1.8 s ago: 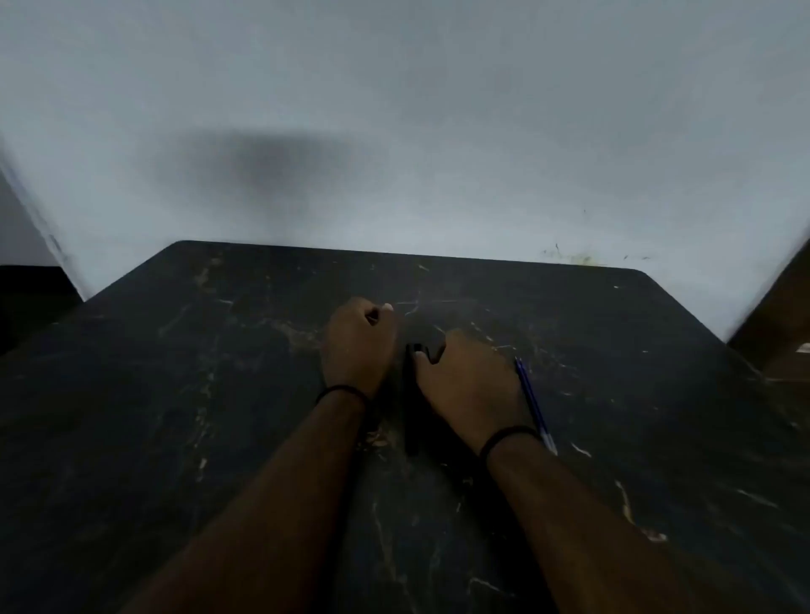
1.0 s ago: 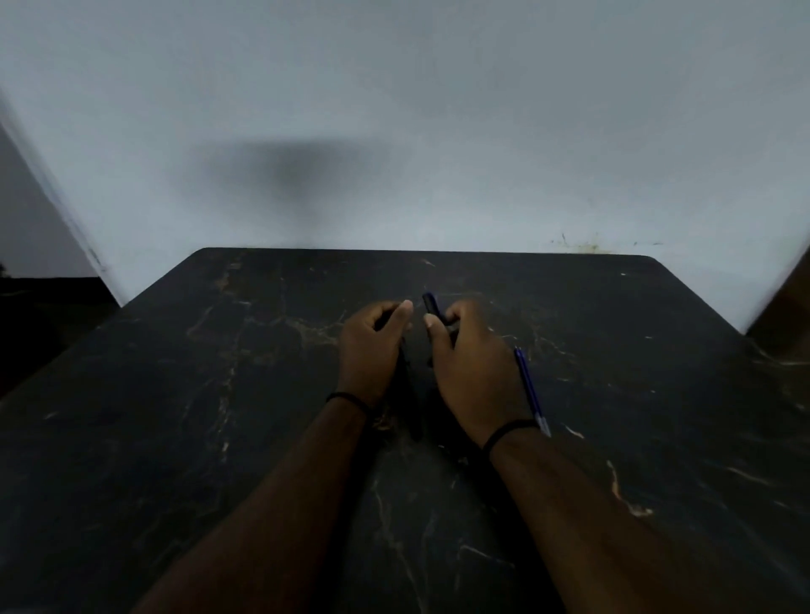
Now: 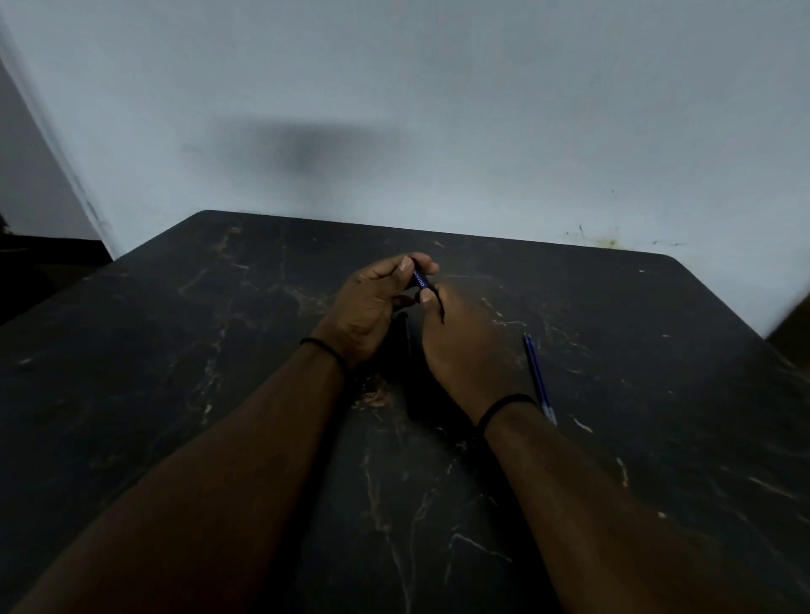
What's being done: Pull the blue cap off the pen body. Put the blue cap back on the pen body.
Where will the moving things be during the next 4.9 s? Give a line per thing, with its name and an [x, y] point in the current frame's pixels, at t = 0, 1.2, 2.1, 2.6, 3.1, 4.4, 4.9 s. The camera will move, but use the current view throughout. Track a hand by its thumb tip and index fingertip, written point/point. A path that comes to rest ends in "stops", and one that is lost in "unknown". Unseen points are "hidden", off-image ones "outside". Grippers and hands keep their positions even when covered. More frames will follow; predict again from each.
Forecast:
black pen barrel: [438, 308] hidden hidden [440, 311] [443, 309] [418, 294] [414, 292]
black pen grip with blue tip: hidden hidden hidden [421, 283] [425, 281] [407, 262] [402, 263]
left hand: [409, 266]/[429, 266] [407, 264]/[425, 274] [392, 254]/[412, 261] [377, 277]/[360, 307] [379, 283]/[365, 306] [405, 265]/[425, 264] [405, 262]/[428, 255]
right hand: [428, 289]/[421, 305] [424, 286]/[420, 324] [416, 288]/[414, 334] [430, 290]/[431, 330] [434, 290]/[432, 324] [423, 288]/[413, 311] [418, 294]/[412, 309]

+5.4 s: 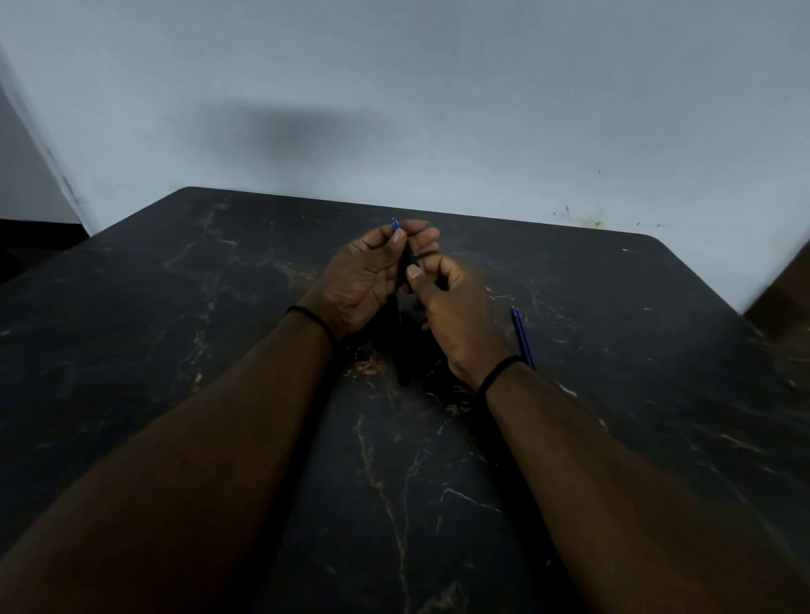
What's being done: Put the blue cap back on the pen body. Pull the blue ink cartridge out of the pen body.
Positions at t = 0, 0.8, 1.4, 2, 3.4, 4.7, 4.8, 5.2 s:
black pen barrel: [413, 263] [412, 269] [414, 270] [415, 273] [446, 279] [449, 269] stops
blue ink cartridge: hidden hidden hidden [408, 259] [422, 246] [515, 188] [531, 189] [546, 305]
left hand: [402, 237]/[422, 230] [398, 232]/[417, 224] [398, 236]/[420, 228] [400, 237]/[422, 229] [385, 266]/[366, 279] [457, 275]/[457, 279] stops
right hand: [414, 268]/[409, 275] [419, 262]/[405, 284] [404, 271]/[412, 275] [401, 268]/[409, 272] [431, 263]/[432, 288] [514, 186]/[507, 192] [526, 192]/[522, 191] [566, 313]/[537, 301]

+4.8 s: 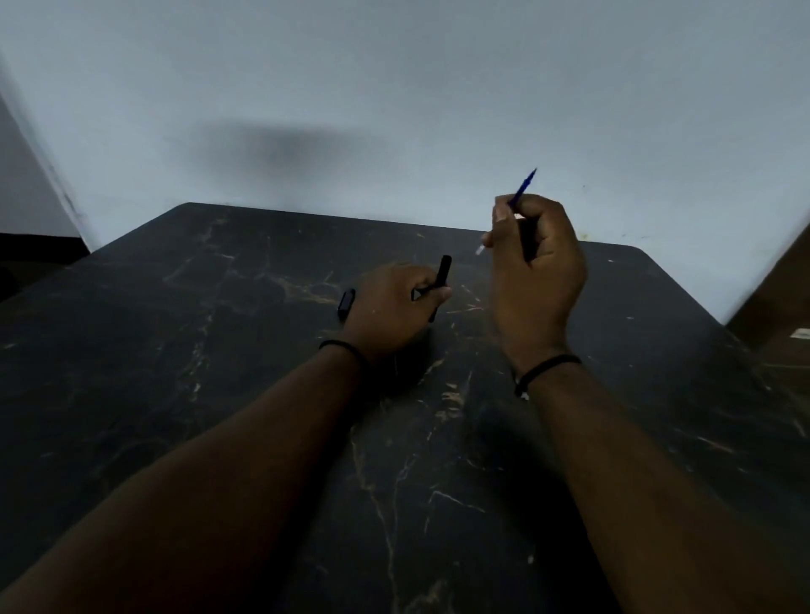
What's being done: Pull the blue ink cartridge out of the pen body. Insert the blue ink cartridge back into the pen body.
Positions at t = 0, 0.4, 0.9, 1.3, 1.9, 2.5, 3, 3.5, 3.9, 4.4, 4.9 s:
blue ink cartridge: [510, 208] [531, 315] [513, 314] [516, 314] [519, 306] hidden hidden [517, 307] stops
blue ink cartridge: [512, 353] [512, 353] [512, 353] [512, 353] [512, 353] [474, 308] [464, 326] [464, 326] [464, 326] [468, 318] [460, 316]
blue ink cartridge: [507, 353] [507, 353] [507, 353] [507, 353] [507, 353] [467, 308] [451, 325] stops
left hand: [446, 288]/[442, 294] [444, 288]/[440, 293] [446, 291]/[440, 293] [446, 291]/[442, 292] [447, 290]/[441, 292] [441, 281]/[438, 287] [437, 284]/[433, 290] [430, 290]/[430, 288] [437, 291]/[430, 295] [436, 285]/[431, 292] [433, 287]/[424, 302]
right hand: [505, 210]/[502, 209] [550, 323]/[523, 311] [524, 323]/[513, 328] [530, 324]/[546, 343] [522, 307]/[541, 334] [470, 307]/[481, 317] [522, 285]/[525, 305] [528, 310]/[532, 318] [518, 291]/[518, 308] [469, 319]/[484, 335] [469, 320]/[484, 340]

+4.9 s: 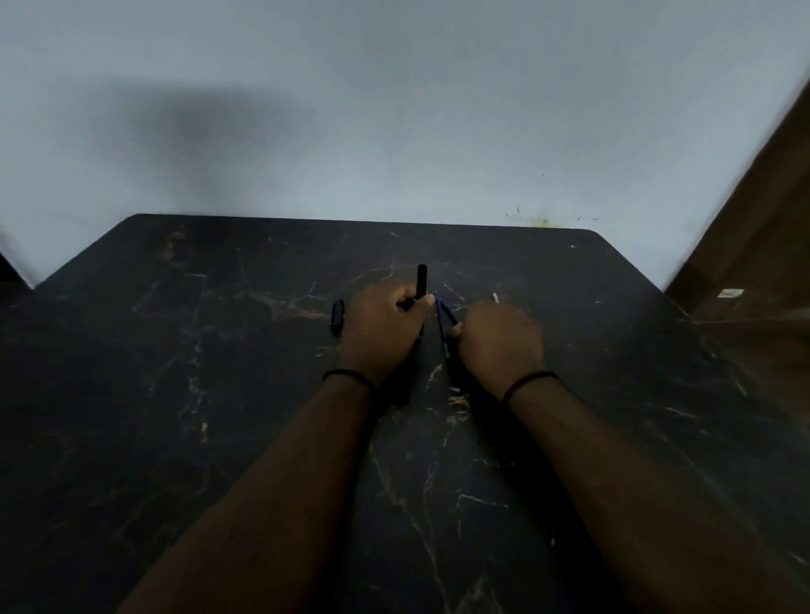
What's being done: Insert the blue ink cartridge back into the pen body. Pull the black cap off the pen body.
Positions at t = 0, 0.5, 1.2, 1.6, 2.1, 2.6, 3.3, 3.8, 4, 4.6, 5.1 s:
black pen barrel: [420, 290] [419, 284] [421, 286] [428, 287] [454, 282] [437, 319] [435, 322] [433, 317] [432, 312] [433, 314] [432, 301]
black pen grip with blue tip: hidden hidden hidden hidden hidden hidden [366, 307] [358, 261] [358, 261] [375, 266] [397, 272]
blue ink cartridge: [451, 317] [476, 256] [485, 252] [464, 245] [464, 228] [420, 260] [417, 267] [413, 270] [404, 286] [401, 292] hidden
left hand: [427, 294]/[418, 308] [427, 290]/[416, 300] [430, 293]/[420, 286] [433, 293]/[428, 286] [416, 270]/[410, 278] [366, 296]/[352, 308] [366, 297]/[339, 308] [355, 263]/[360, 257] [352, 261]/[367, 266] [369, 264]/[387, 266] [395, 268]/[402, 274]
right hand: [460, 320]/[477, 339] [475, 271]/[482, 262] [475, 254]/[488, 248] [448, 267]/[461, 252] [453, 266]/[457, 267] [427, 290]/[426, 276] [424, 298]/[425, 286] [421, 300]/[421, 279] [422, 306]/[419, 297] [420, 308]/[416, 313] [418, 303]/[425, 286]

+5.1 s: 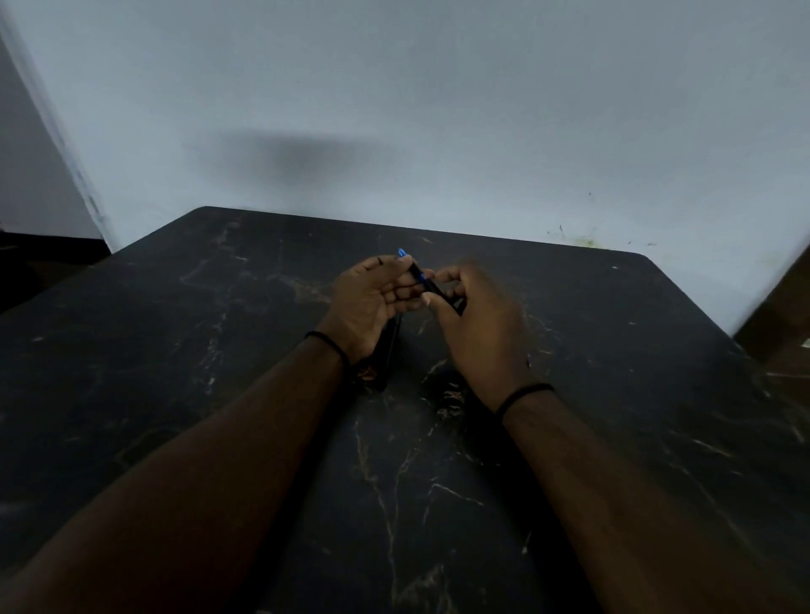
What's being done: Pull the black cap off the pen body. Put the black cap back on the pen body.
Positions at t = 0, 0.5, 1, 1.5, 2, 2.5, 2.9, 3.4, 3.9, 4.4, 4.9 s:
left hand: [408, 260]/[414, 266] [414, 267]/[422, 271] [412, 269]/[423, 268] [412, 271]/[424, 267] [412, 271]/[424, 268] [413, 273]/[425, 268] [411, 273]/[426, 268] [418, 269]/[424, 270] [416, 272]/[422, 274] [362, 236]/[374, 268] [356, 290]/[345, 297]
right hand: [427, 295]/[435, 279] [440, 284]/[443, 283] [432, 293]/[444, 288] [440, 300]/[451, 300] [441, 290]/[448, 307] [446, 282]/[451, 314] [447, 283]/[446, 310] [434, 295]/[448, 305] [434, 298]/[443, 317] [426, 293]/[430, 315] [427, 291]/[432, 311]

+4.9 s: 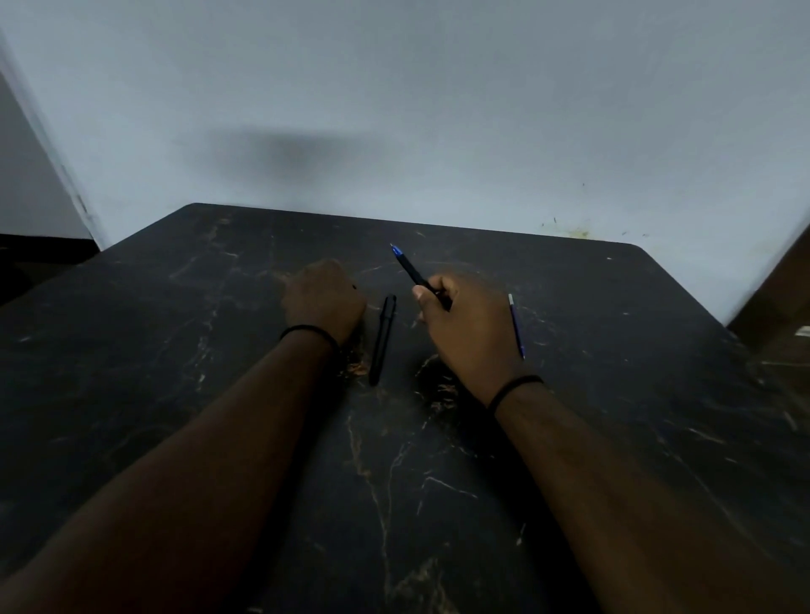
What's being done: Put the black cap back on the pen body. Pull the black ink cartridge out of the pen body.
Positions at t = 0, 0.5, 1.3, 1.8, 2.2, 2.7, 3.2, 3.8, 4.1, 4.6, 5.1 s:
black pen barrel: [430, 290] [427, 293] [420, 299] [422, 296] [426, 295] [464, 274] [435, 307] [326, 312] [329, 314] [331, 317] [360, 321]
dark pen cap with blue clip: hidden [360, 267] [374, 256] [393, 265] [403, 274] [442, 240] [439, 260] [336, 272] [338, 273] [341, 275] hidden
black pen grip with blue tip: [402, 258] [398, 262] [395, 281] hidden hidden hidden hidden hidden hidden hidden hidden
black capped pen: [382, 339] [382, 339] [382, 339] [382, 339] [382, 339] [382, 339] [382, 339] [376, 299] [379, 299] [362, 298] [382, 262]
left hand: [348, 285]/[338, 292] [355, 261]/[362, 281] [365, 255]/[379, 256] [384, 261]/[385, 250] [390, 256]/[401, 258] [389, 254]/[388, 267] [383, 288]/[358, 305] [332, 257]/[330, 282] [332, 255]/[324, 279] [336, 256]/[325, 282] [368, 239]/[375, 257]
right hand: [420, 283]/[425, 304] [417, 287]/[425, 310] [414, 296]/[419, 312] [417, 295]/[424, 312] [419, 291]/[428, 314] [456, 266]/[455, 294] [435, 277]/[449, 313] [370, 297]/[390, 311] [367, 291]/[392, 305] [363, 290]/[386, 305] [383, 264]/[396, 290]

